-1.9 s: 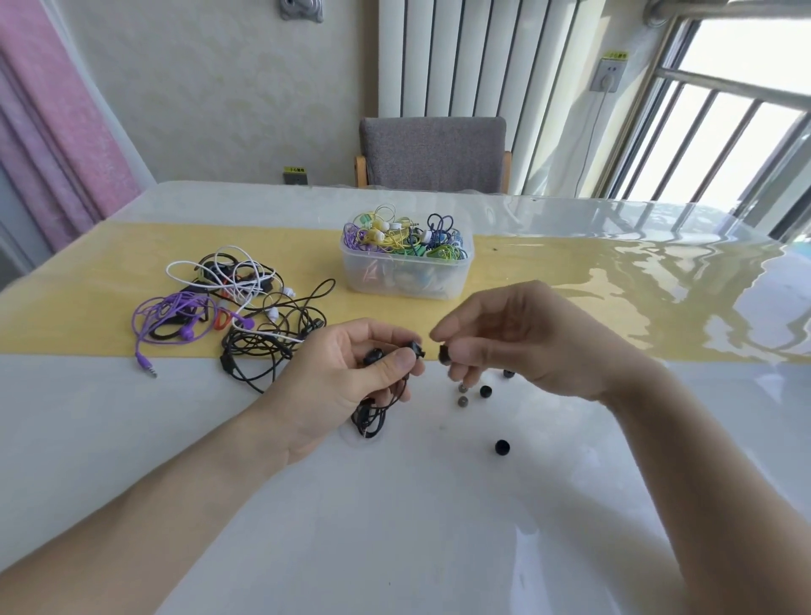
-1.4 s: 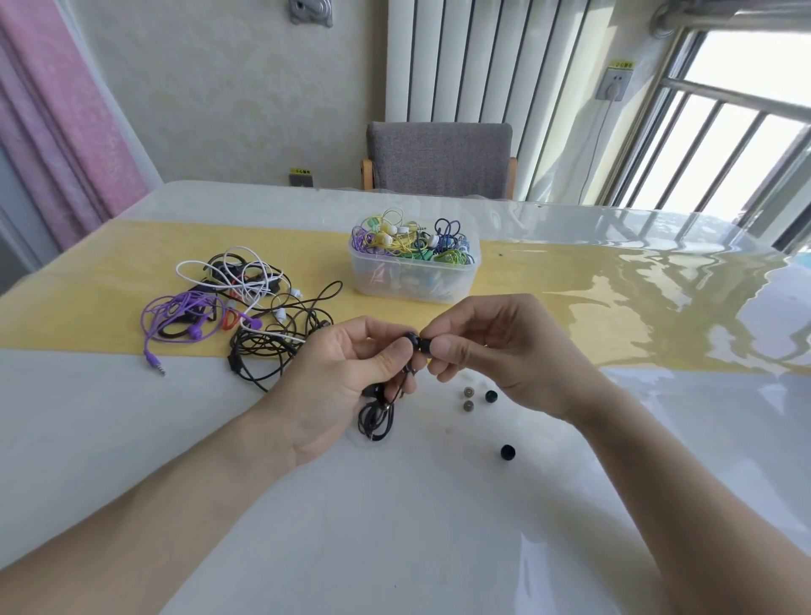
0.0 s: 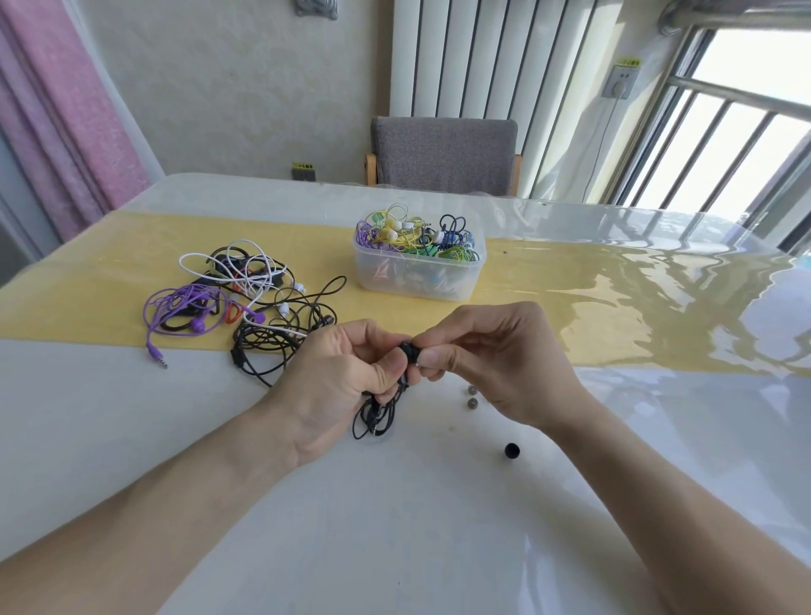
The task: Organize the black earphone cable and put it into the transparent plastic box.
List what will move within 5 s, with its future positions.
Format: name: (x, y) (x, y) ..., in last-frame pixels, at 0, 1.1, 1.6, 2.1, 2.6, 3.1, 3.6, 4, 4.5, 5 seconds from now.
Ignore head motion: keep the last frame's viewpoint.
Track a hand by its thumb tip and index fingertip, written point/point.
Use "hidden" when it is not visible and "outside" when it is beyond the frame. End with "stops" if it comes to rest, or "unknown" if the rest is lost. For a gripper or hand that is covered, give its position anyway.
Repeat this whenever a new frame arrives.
black bundled earphones: (384, 396) (382, 397) (383, 392) (383, 393) (389, 388) (374, 382) (393, 293) (431, 159) (413, 221) (403, 220)
black silicone ear tip: (412, 353) (411, 343) (413, 335) (407, 342) (412, 335) (354, 290) hidden hidden hidden hidden
left hand: (412, 363)/(411, 354) (404, 348)/(411, 346) (403, 340)/(405, 341) (400, 350)/(402, 347) (401, 332)/(406, 332) (349, 289)/(373, 288) (350, 286)/(371, 298) (402, 186)/(399, 174) (424, 232)/(412, 246) (351, 287)/(331, 289)
right hand: (423, 350)/(420, 351) (422, 340)/(413, 335) (421, 339)/(418, 333) (416, 351)/(414, 350) (424, 349)/(409, 345) (358, 444)/(362, 351) (397, 298)/(405, 276) (437, 169)/(449, 160) (422, 212)/(423, 227) (405, 201)/(403, 183)

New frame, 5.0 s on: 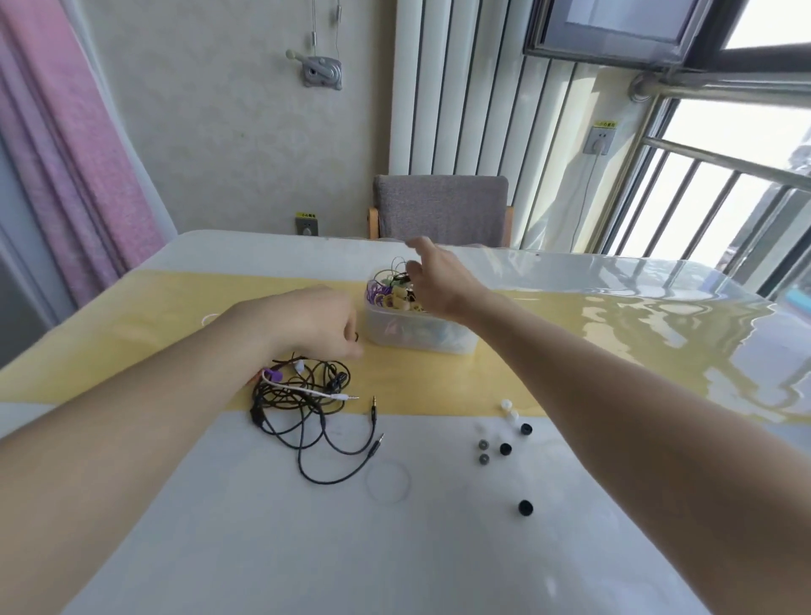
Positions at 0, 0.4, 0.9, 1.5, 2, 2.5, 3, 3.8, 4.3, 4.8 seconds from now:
purple earphones: (271, 377) (271, 377) (271, 377) (271, 377) (271, 377) (214, 329) (372, 348) (423, 421) (418, 411) (417, 408)
white earphones: (304, 387) (304, 387) (291, 342) (256, 332) (293, 360) (300, 360) stops
black audio cable with jack plugs: (307, 403) (307, 403) (343, 386) stops
left hand: (365, 345)/(345, 347) (351, 335)/(336, 337) (283, 339)/(302, 310) (254, 281)/(257, 288) (244, 328)/(219, 302) (246, 309)/(241, 314) (380, 312)/(383, 320) (443, 387)/(431, 408) (437, 398)/(451, 385) (427, 389)/(428, 389)
right hand: (413, 263)/(410, 245) (335, 367)/(341, 330) (375, 342)/(369, 342) (365, 333)/(363, 310) (305, 312)/(324, 328) (299, 311)/(312, 273) (416, 332)/(412, 340) (451, 394)/(435, 394) (453, 395)/(447, 401) (453, 390)/(447, 369)

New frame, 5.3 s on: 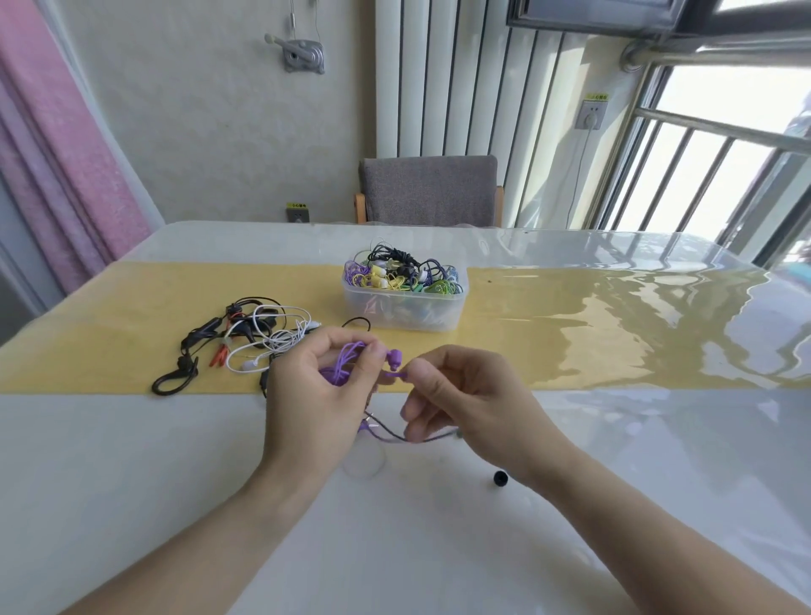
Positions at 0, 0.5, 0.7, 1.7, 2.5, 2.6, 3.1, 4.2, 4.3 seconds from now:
purple earphones: (364, 368) (376, 385) (378, 388) (380, 385) (391, 410) (392, 412) (396, 423) (389, 396) (387, 396)
white silicone ear tip: (486, 379) (486, 379) (486, 379) (486, 379) (486, 379) (486, 379) (485, 380) (422, 361) (419, 362)
black silicone ear tip: (482, 424) (482, 424) (482, 424) (482, 424) (494, 422) stops
left hand: (378, 344)/(378, 345) (413, 368)/(402, 358) (414, 374)/(411, 345) (402, 376)/(410, 351) (413, 409)/(424, 393) (415, 415)/(424, 398) (414, 402)/(425, 409) (408, 370)/(406, 372) (405, 372)/(403, 376)
right hand: (416, 363)/(407, 385) (418, 357)/(411, 361) (411, 369)/(408, 370) (493, 372)/(486, 364) (492, 419)/(479, 413) (501, 418)/(486, 408) (489, 372)/(481, 374) (429, 374)/(431, 365) (426, 378)/(428, 367)

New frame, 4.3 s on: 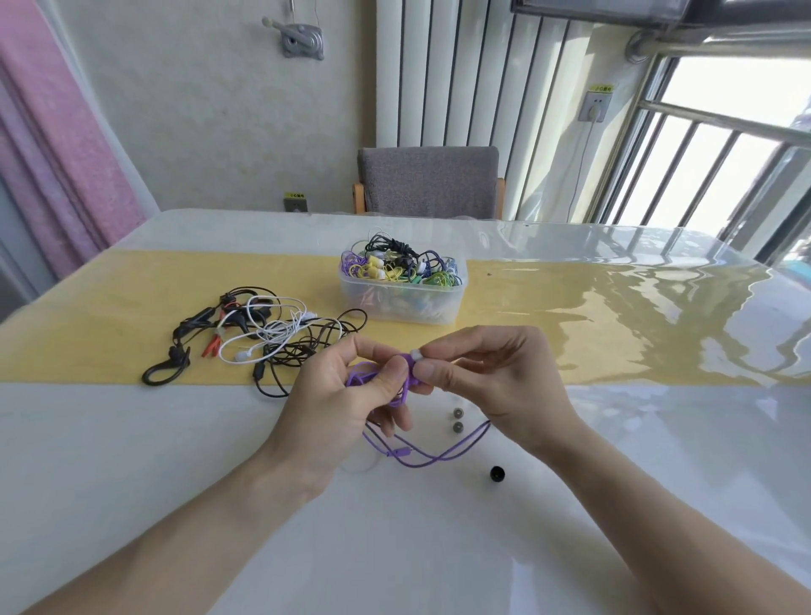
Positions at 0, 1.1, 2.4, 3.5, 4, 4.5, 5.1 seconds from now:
purple earphones: (383, 389) (381, 383) (371, 377) (387, 399) (374, 387) (379, 397) (378, 401)
white silicone ear tip: (416, 355) (428, 345) (416, 357) (418, 373) (414, 362) (416, 373) (414, 376)
left hand: (401, 364)/(399, 369) (394, 351)/(408, 347) (406, 363)/(412, 344) (409, 380)/(426, 367) (415, 375)/(421, 352) (414, 381)/(426, 372) (410, 381)/(423, 379)
right hand: (422, 371)/(425, 360) (425, 351)/(431, 354) (432, 362)/(421, 358) (424, 368)/(419, 368) (421, 367)/(414, 369) (427, 363)/(419, 379) (428, 369)/(416, 378)

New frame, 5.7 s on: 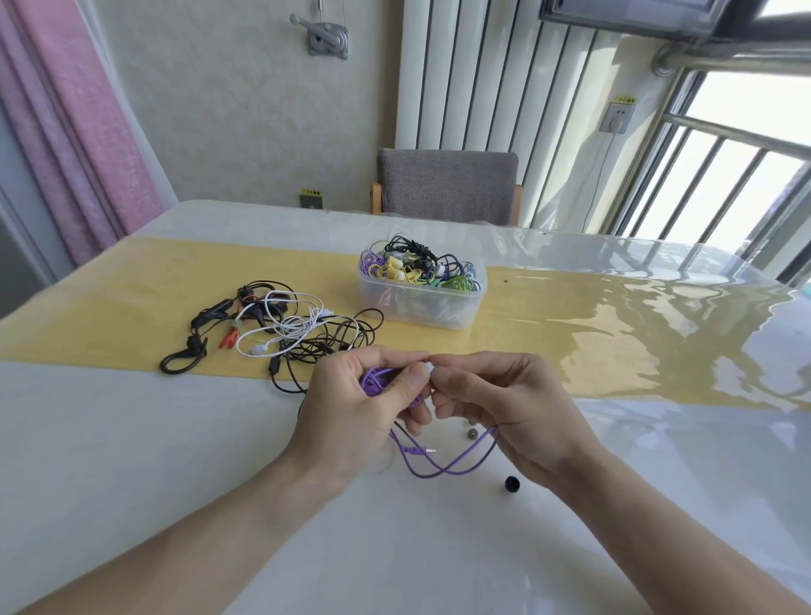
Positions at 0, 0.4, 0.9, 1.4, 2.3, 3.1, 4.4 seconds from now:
purple earphones: (390, 394) (390, 397) (397, 405) (397, 407) (399, 394) (394, 384) (400, 374)
left hand: (420, 367)/(429, 358) (422, 372)/(430, 361) (425, 373)/(438, 382) (429, 371)/(434, 385) (421, 364)/(434, 365) (412, 354)/(426, 351) (415, 341)/(422, 344)
right hand: (440, 379)/(423, 373) (440, 383)/(428, 382) (431, 391)/(421, 373) (436, 377)/(425, 377) (434, 375)/(436, 367) (437, 372)/(439, 372) (428, 387)/(430, 357)

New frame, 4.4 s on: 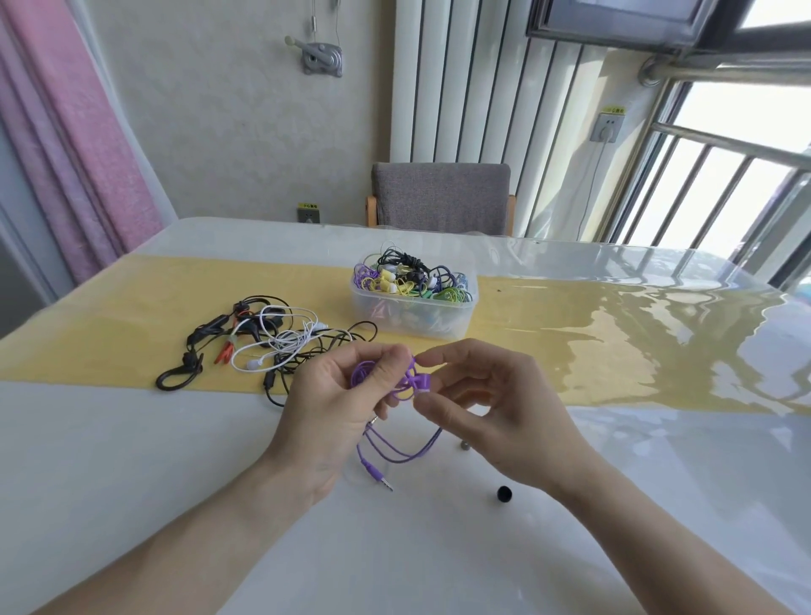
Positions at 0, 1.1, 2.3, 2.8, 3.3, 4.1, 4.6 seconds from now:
purple earphones: (390, 387) (392, 405) (392, 423) stops
white silicone ear tip: hidden hidden (501, 389) (436, 389) (439, 387) (428, 388) (421, 388)
left hand: (404, 354)/(412, 356) (432, 398)/(433, 384) (419, 376)/(432, 395) (421, 381)/(430, 394) (421, 383)/(430, 395) (424, 389)/(442, 404) (415, 385)/(432, 399)
right hand: (418, 399)/(420, 369) (432, 374)/(443, 384) (500, 388)/(493, 384) (444, 402)/(442, 393) (446, 401)/(439, 391) (427, 398)/(424, 394) (430, 388)/(421, 389)

